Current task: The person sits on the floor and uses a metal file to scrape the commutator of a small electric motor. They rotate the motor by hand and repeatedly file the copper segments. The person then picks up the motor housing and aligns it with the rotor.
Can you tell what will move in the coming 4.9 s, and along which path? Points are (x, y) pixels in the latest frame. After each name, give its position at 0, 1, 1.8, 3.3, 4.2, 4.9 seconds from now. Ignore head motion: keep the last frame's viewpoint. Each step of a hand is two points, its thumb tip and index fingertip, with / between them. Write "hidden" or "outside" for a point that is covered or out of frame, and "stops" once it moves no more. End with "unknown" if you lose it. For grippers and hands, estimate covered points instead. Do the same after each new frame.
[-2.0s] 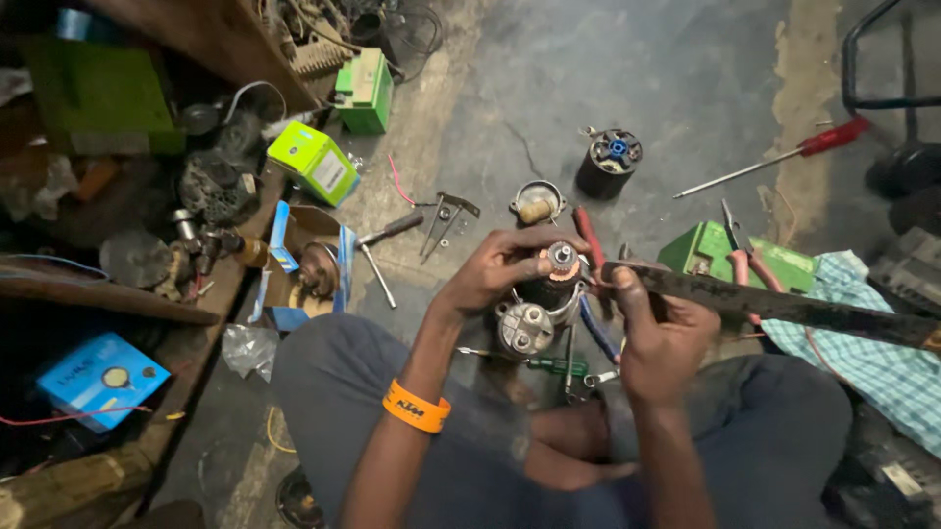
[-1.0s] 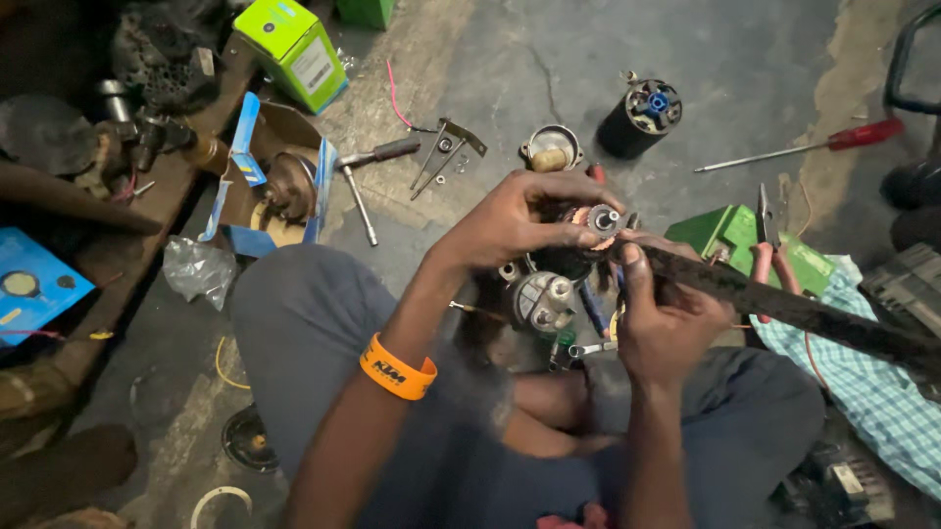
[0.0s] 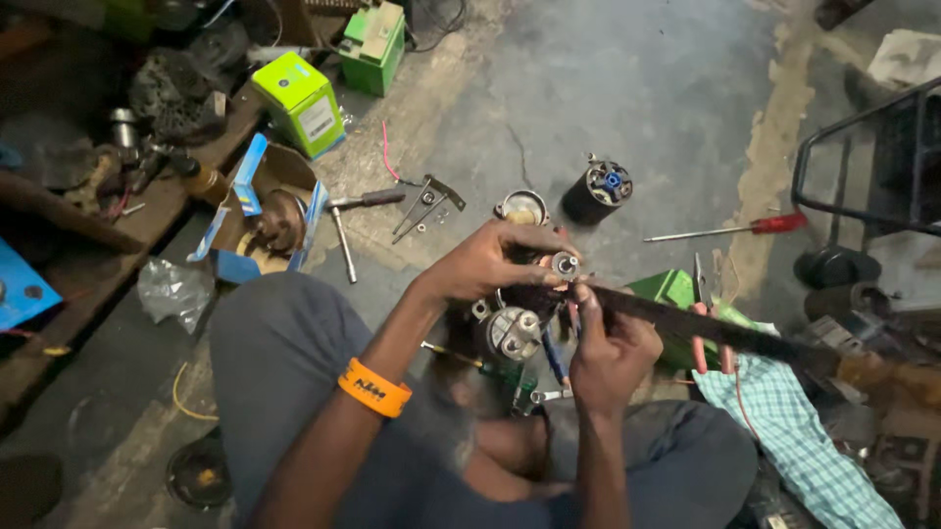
yellow and black hacksaw blade: (772, 347) (744, 349) (741, 366) (748, 353) (762, 354) (749, 376)

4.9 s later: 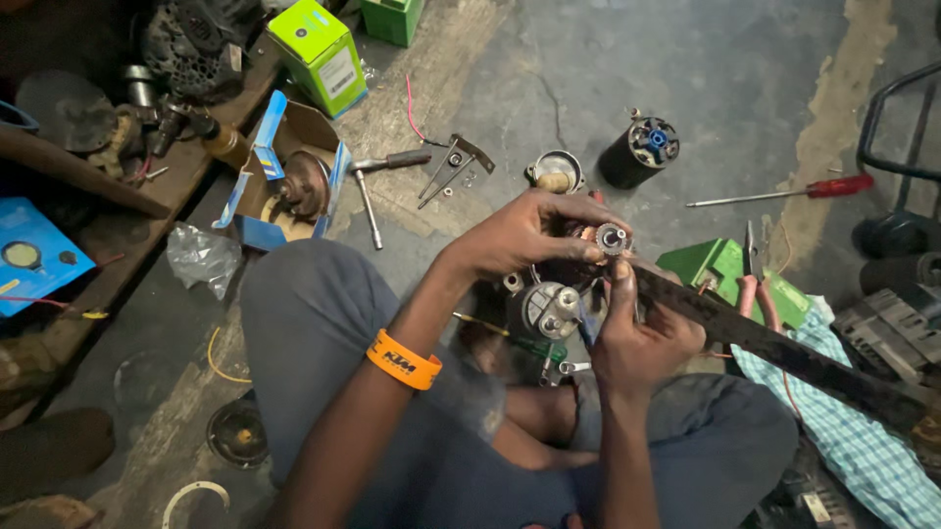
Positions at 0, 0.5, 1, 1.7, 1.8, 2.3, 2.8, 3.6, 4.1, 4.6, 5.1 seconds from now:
yellow and black hacksaw blade: (816, 367) (810, 363) (812, 363) (838, 321) (843, 315) (842, 302) (836, 301) (793, 331) (800, 358) (825, 333) (805, 339)
right hand: (623, 268)/(624, 257) (622, 265)/(619, 258) (619, 263)/(623, 251) (645, 258)/(633, 256) (647, 256)/(631, 257) (658, 260)/(640, 262) (639, 265)/(628, 260) (614, 265)/(616, 257) (622, 262)/(621, 258) (627, 262)/(626, 256) (618, 265)/(620, 259)

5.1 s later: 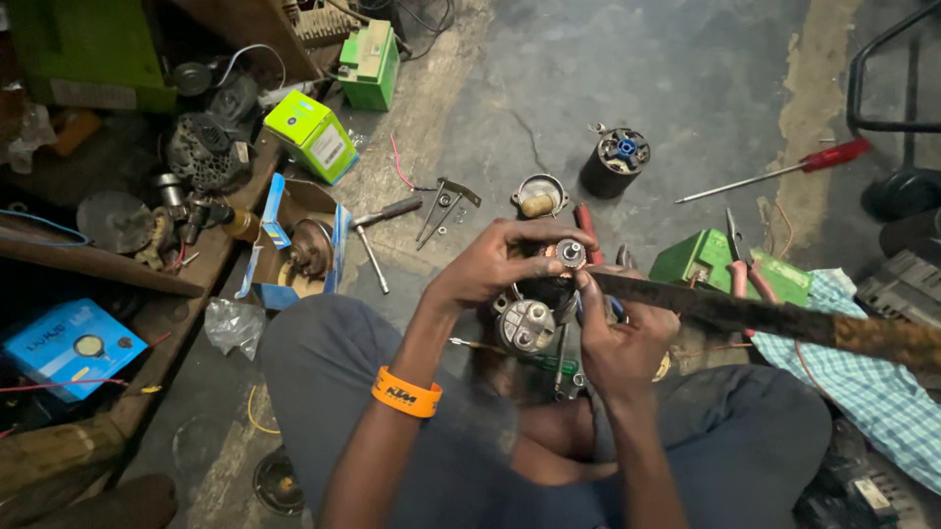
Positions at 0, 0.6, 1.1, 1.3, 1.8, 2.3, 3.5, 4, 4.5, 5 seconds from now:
yellow and black hacksaw blade: (779, 320) (789, 337) (774, 328) (777, 340) (763, 338) (791, 325) (766, 357) (757, 369) (733, 388) (772, 311)
right hand: (587, 278)/(588, 272) (592, 280)/(591, 271) (583, 278)/(589, 270) (588, 279)/(589, 268) (583, 282)/(583, 277) (603, 275)/(593, 274) (581, 281)/(583, 272) (583, 278)/(585, 269) (580, 282)/(582, 270) (636, 272)/(627, 269)

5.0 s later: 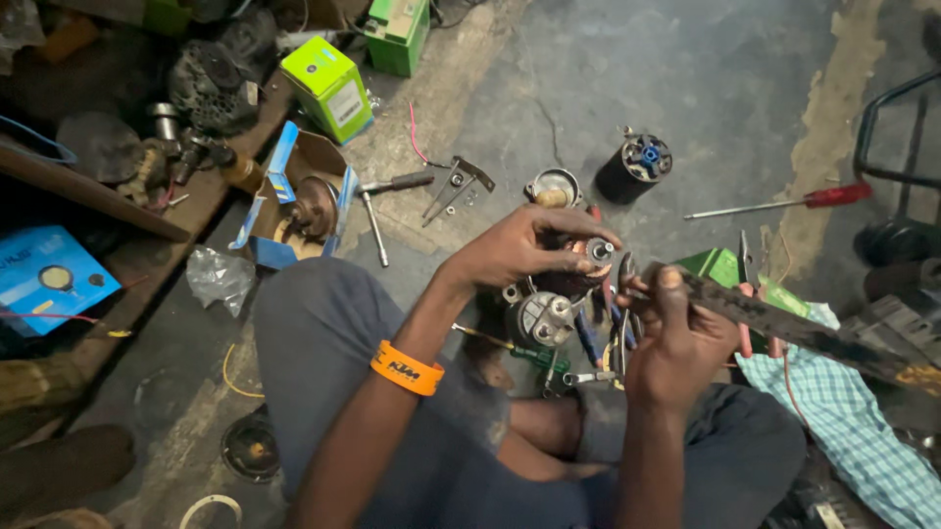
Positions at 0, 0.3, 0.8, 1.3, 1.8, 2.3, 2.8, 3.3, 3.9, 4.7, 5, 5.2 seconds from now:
yellow and black hacksaw blade: (809, 335) (807, 342) (796, 349) (788, 370) (790, 346) (795, 383) (833, 333) (471, 214) (384, 192) (390, 215) (367, 165) (366, 186)
left hand: (588, 271)/(613, 241) (586, 276)/(608, 242) (585, 273)/(618, 242) (587, 276)/(615, 241) (585, 274)/(613, 243) (588, 269)/(617, 237) (580, 241)/(605, 186) (487, 295)/(525, 294) (420, 233)/(426, 231) (431, 253)/(433, 249) (404, 217)/(392, 195) (487, 314)/(512, 292)
right hand: (672, 277)/(661, 273) (637, 277)/(631, 275) (615, 280)/(618, 278) (612, 284)/(615, 280) (610, 282)/(616, 279) (619, 286)/(616, 283) (676, 386)/(668, 369) (588, 438)/(582, 407) (685, 390)/(708, 385) (699, 382)/(707, 382) (779, 444)/(780, 442) (807, 460)/(801, 455)

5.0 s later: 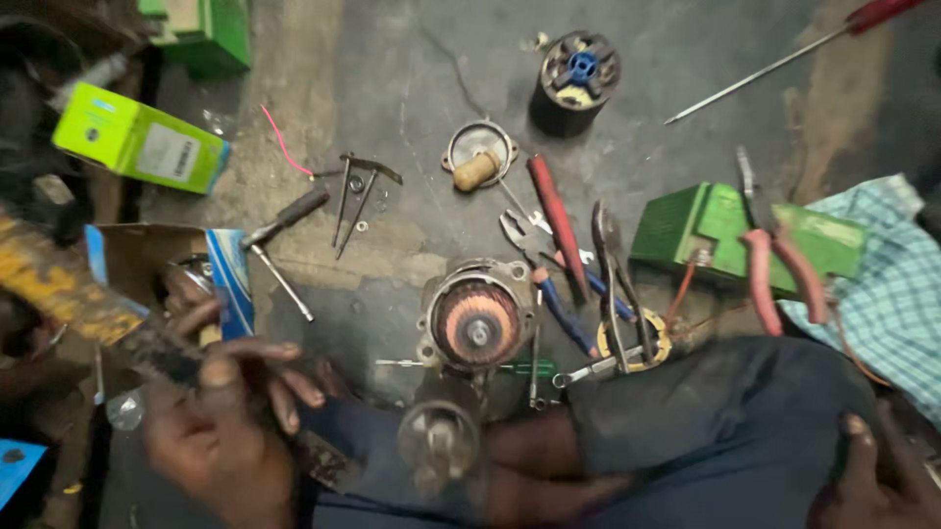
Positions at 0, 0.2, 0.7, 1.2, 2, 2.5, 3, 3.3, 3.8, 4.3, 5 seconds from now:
yellow and black hacksaw blade: (125, 326) (60, 428) hidden hidden outside stops
starter motor with copper rotor: (470, 345) (470, 345) (470, 345) (460, 343) (468, 323) (466, 295) (463, 295) (466, 293) (478, 294) (464, 289) (464, 289)
black cylindrical motor housing: (575, 84) (575, 84) (575, 84) (575, 84) (581, 87) (593, 93) (652, 99) (622, 278) (675, 331) (637, 353) (638, 355)
left hand: (222, 358)/(214, 316) (331, 505)/(373, 437) (438, 448)/(433, 384) (461, 432)/(418, 282) (457, 434)/(438, 244) (439, 381)/(407, 216) (444, 348)/(429, 218) (453, 343)/(431, 205) (443, 345)/(422, 253) (561, 376)/(583, 365) (570, 408)/(596, 381)
right hand: (856, 386)/(859, 378) (895, 425)/(887, 413) (773, 335)/(761, 326) (594, 179)/(614, 132) (541, 120)/(646, 35) (552, 125)/(626, 70) (605, 140)/(715, 78) (583, 307)/(660, 237) (651, 381)/(710, 248) (669, 405)/(664, 270) (689, 401)/(655, 280)

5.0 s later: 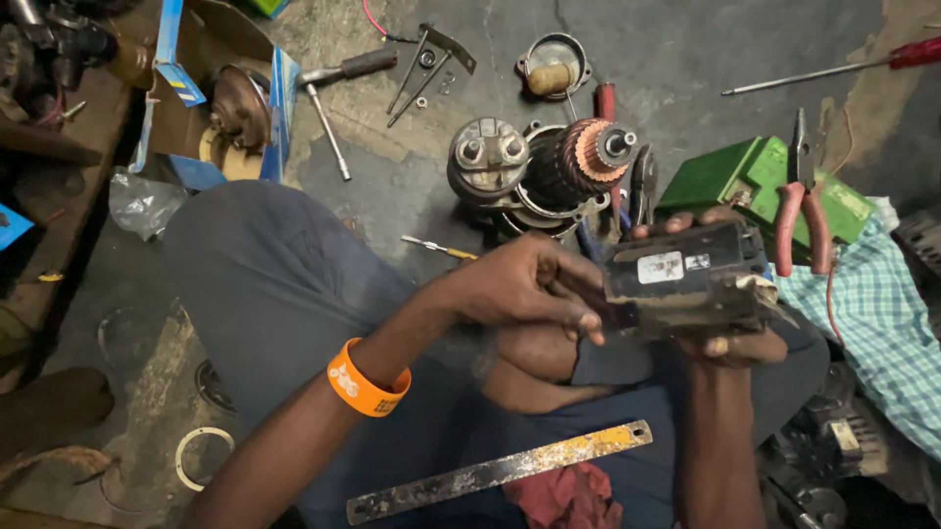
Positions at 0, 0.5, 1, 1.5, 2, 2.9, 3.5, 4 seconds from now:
black cylindrical motor housing: (684, 279) (619, 282) (579, 316) (583, 314) (819, 250) (733, 158) (695, 177) hidden
left hand: (585, 323)/(612, 308) (565, 249)/(601, 233) (556, 236)/(578, 259) (554, 235)/(586, 268) (612, 283)/(636, 179) (711, 245)/(761, 171) (628, 219)/(664, 184) (676, 174)/(676, 152)
right hand: (701, 337)/(705, 224) (569, 328)/(655, 232) (550, 355)/(606, 262) (559, 348)/(596, 258) (701, 327)/(817, 162) (625, 229)/(683, 102) (622, 235)/(668, 105) (609, 247)/(640, 134)

